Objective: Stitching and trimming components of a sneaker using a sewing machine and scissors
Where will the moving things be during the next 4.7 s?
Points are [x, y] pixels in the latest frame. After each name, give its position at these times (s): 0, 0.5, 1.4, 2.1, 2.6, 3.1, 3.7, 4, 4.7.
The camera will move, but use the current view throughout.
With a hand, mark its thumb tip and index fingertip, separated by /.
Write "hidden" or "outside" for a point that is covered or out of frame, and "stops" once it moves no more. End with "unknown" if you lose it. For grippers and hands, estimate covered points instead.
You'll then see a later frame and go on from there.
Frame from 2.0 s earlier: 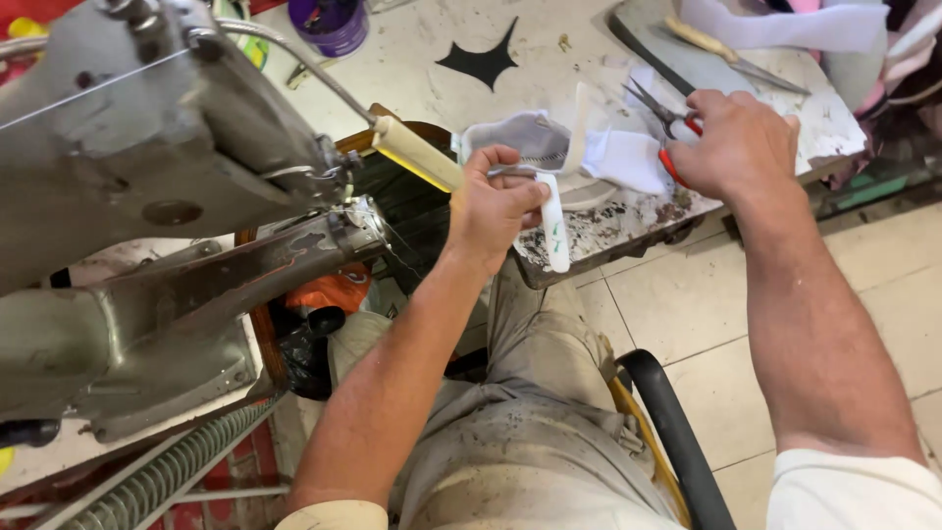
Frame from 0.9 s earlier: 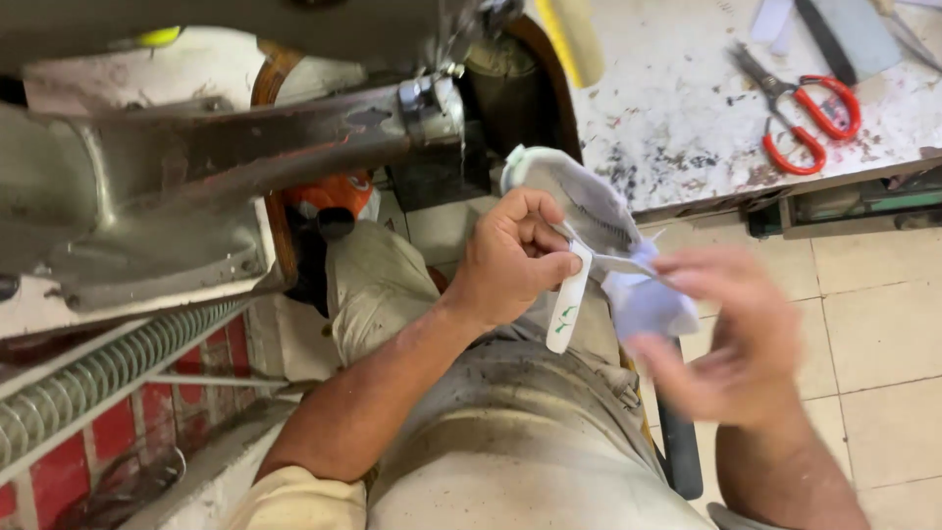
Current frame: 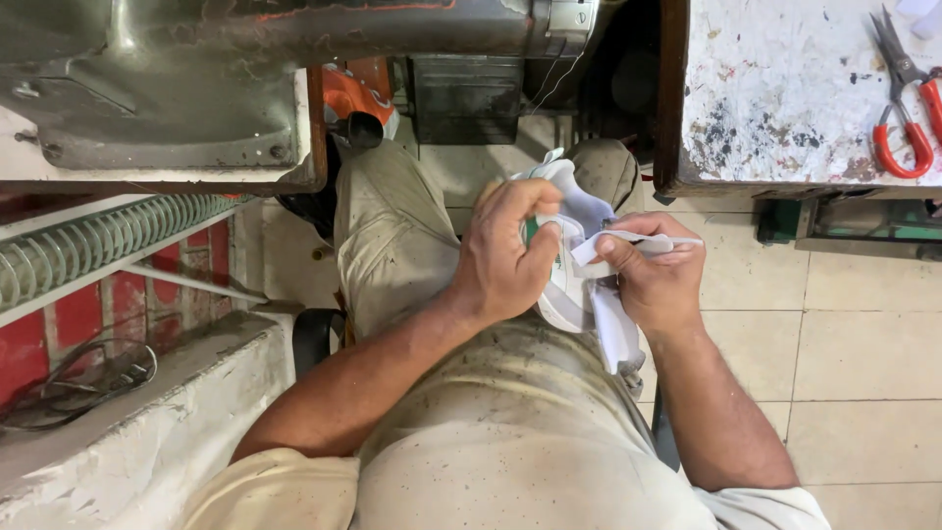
white sneaker with green trim and straps: [578, 258] [557, 279] [557, 263] [564, 234] [561, 232] [575, 236] [607, 241] [582, 226] [582, 248]
left hand: [552, 225]/[559, 198] [546, 273]/[555, 257] [550, 249]/[546, 214] [547, 260]/[536, 241] [534, 260]/[535, 239] [535, 245]/[547, 228] [574, 244]/[573, 213] [560, 238]/[551, 213] [556, 250]/[582, 228]
right hand: [599, 240]/[617, 232] [567, 256]/[582, 245] [561, 256]/[577, 254] [524, 310]/[517, 294] [525, 299]/[519, 290] [637, 288]/[690, 182] [599, 264]/[602, 246] [563, 290]/[566, 251] [590, 240]/[598, 227]

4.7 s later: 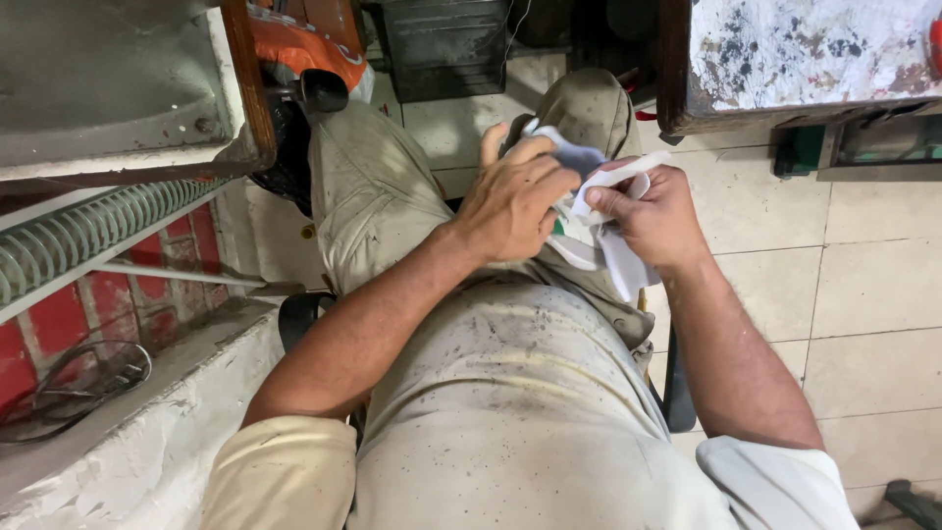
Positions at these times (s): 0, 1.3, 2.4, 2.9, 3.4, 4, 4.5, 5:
white sneaker with green trim and straps: [577, 206] [553, 254] [554, 256] [556, 251] [590, 246] [588, 257] [560, 209] [551, 221]
left hand: [548, 211]/[575, 184] [540, 233]/[542, 218] [533, 233]/[542, 217] [537, 237]/[543, 230] [567, 250]/[561, 254] [550, 292]/[564, 292] [557, 206]/[538, 235] [547, 226]/[536, 223]
right hand: [585, 196]/[593, 181] [553, 220]/[569, 158] [554, 222]/[587, 152] [549, 239]/[575, 176] [698, 211]/[639, 156] [761, 214]/[655, 125] [564, 247]/[569, 219] [555, 223]/[558, 212]

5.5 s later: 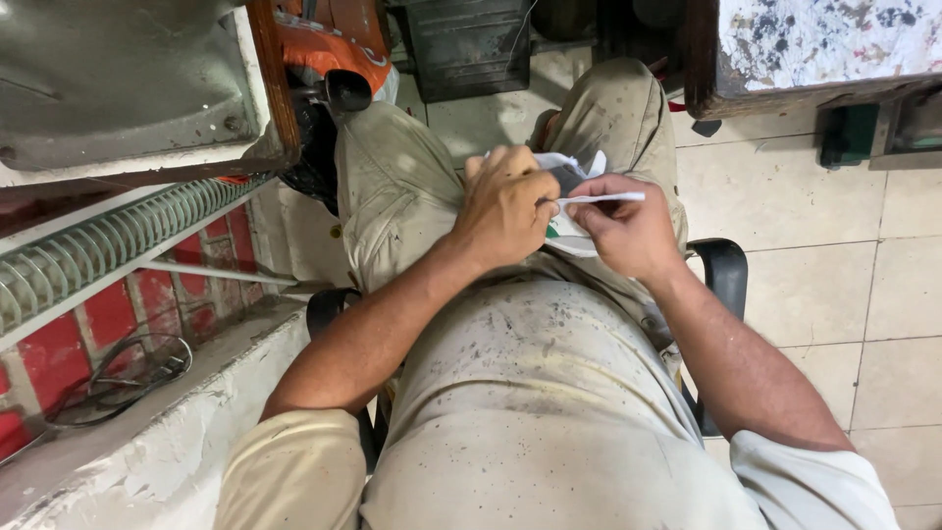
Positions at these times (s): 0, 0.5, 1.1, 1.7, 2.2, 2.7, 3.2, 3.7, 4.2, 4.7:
white sneaker with green trim and straps: [567, 206] [557, 208] [571, 192] [474, 241] [452, 225] [468, 208] [543, 244] [599, 173] [503, 187] [434, 263]
left hand: [555, 210]/[544, 202] [543, 221]/[536, 222] [547, 213]/[543, 217] [452, 261]/[436, 266] [432, 253]/[413, 255] [446, 240]/[431, 243] [515, 269]/[501, 277] [538, 195]/[517, 214] [461, 188]/[472, 179] [409, 270]/[428, 245]
right hand: [571, 211]/[568, 199] [544, 240]/[539, 240] [607, 188]/[632, 122] outside outside [433, 56]/[442, 56] [650, 111]/[686, 73] [696, 109]/outside [556, 111]/[570, 135] unknown

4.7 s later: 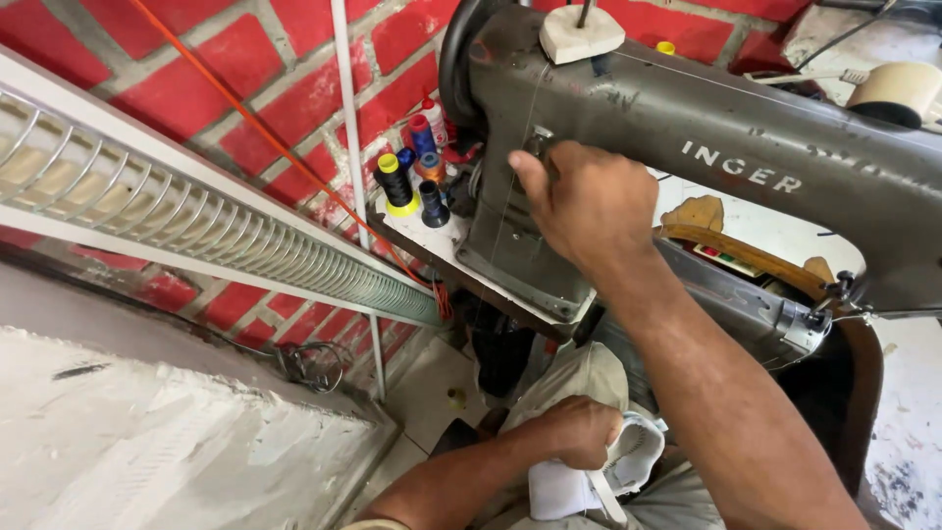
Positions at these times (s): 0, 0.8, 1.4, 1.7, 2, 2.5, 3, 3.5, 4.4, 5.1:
white sneaker with green trim and straps: [606, 461] [655, 464] [838, 419] [848, 391] [868, 380] [876, 376] [892, 383] [886, 381] [882, 364] [887, 359]
left hand: [590, 451]/[608, 447] [640, 448]/[637, 445] [807, 373]/[808, 375] [806, 353]/[822, 342] [825, 336]/[839, 312] [804, 333]/[791, 323] [801, 327]/[795, 315] [807, 325]/[797, 308] [796, 329]/[781, 300] [801, 330]/[784, 305]
right hand: [517, 159]/[567, 188] [692, 498]/[720, 493] [822, 451]/[859, 401] [835, 410]/[876, 369] [873, 398]/[898, 345] [892, 374]/[906, 326] [939, 384]/[930, 338] [918, 353]/[899, 325] [927, 329]/[911, 322] [914, 336]/[914, 332]

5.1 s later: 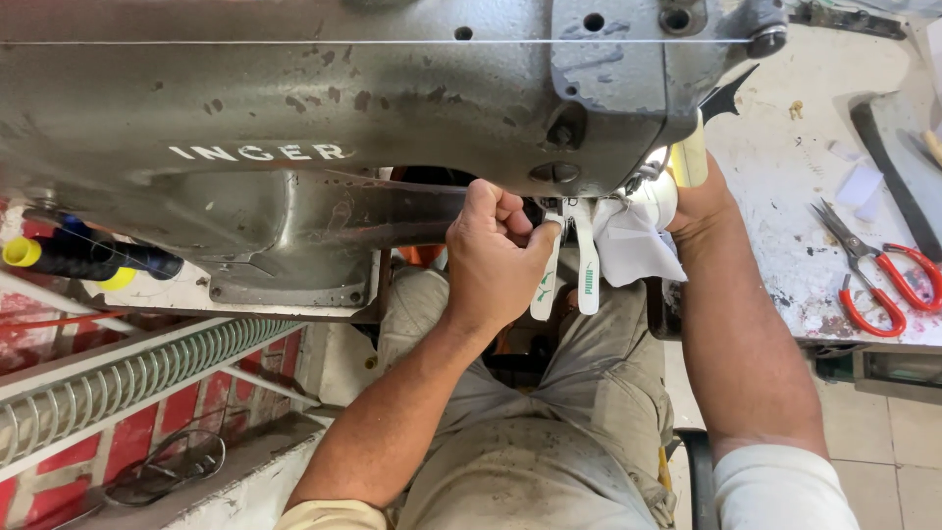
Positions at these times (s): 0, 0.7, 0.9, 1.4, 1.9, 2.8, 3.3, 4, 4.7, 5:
white sneaker with green trim and straps: [626, 218] [618, 231] [616, 230] [611, 231] [613, 230] [606, 231] [616, 228] [602, 228] [589, 226] [585, 228]
left hand: [544, 229]/[515, 212] [551, 232]/[520, 213] [552, 232]/[527, 216] [531, 255]/[527, 247] [537, 256]/[520, 239] [536, 268]/[558, 261] [547, 260]/[551, 258] [542, 255]/[544, 262] [512, 239]/[527, 243] [512, 240]/[523, 249]
right hand: [644, 177]/[646, 169] [571, 326]/[594, 330] [548, 294]/[547, 301] [541, 303]/[532, 303] [554, 326]/[562, 287] [559, 274]/[550, 281] [567, 256]/[595, 250] [555, 269]/[552, 267] [551, 259]/[548, 268] [548, 257]/[545, 268]

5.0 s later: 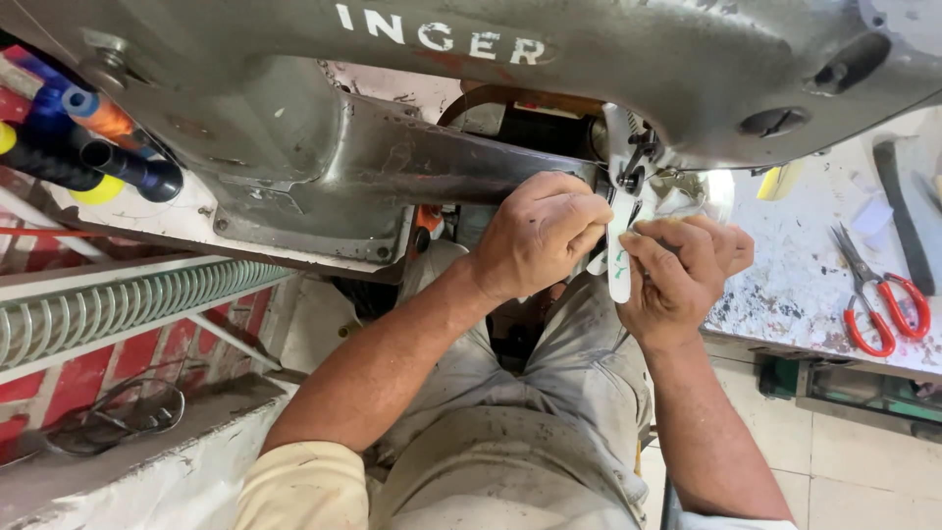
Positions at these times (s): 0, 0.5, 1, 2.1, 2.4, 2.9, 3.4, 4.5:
white sneaker with green trim and straps: [674, 203] [694, 204] [696, 202] [693, 190] [695, 189] [695, 192] [691, 219] [699, 202]
left hand: [589, 207]/[604, 216] [636, 234]/[641, 238] [625, 218]/[635, 231] [624, 221]/[637, 236] [625, 223]/[635, 238] [624, 226]/[632, 240] [619, 232]/[631, 228] [624, 224]/[639, 233]
right hand: [625, 229]/[616, 241] [642, 229]/[666, 231] [648, 224]/[661, 219] [663, 208]/[651, 217] [659, 212]/[651, 226] [656, 218]/[653, 233] [621, 259]/[610, 256] [624, 251]/[613, 247]

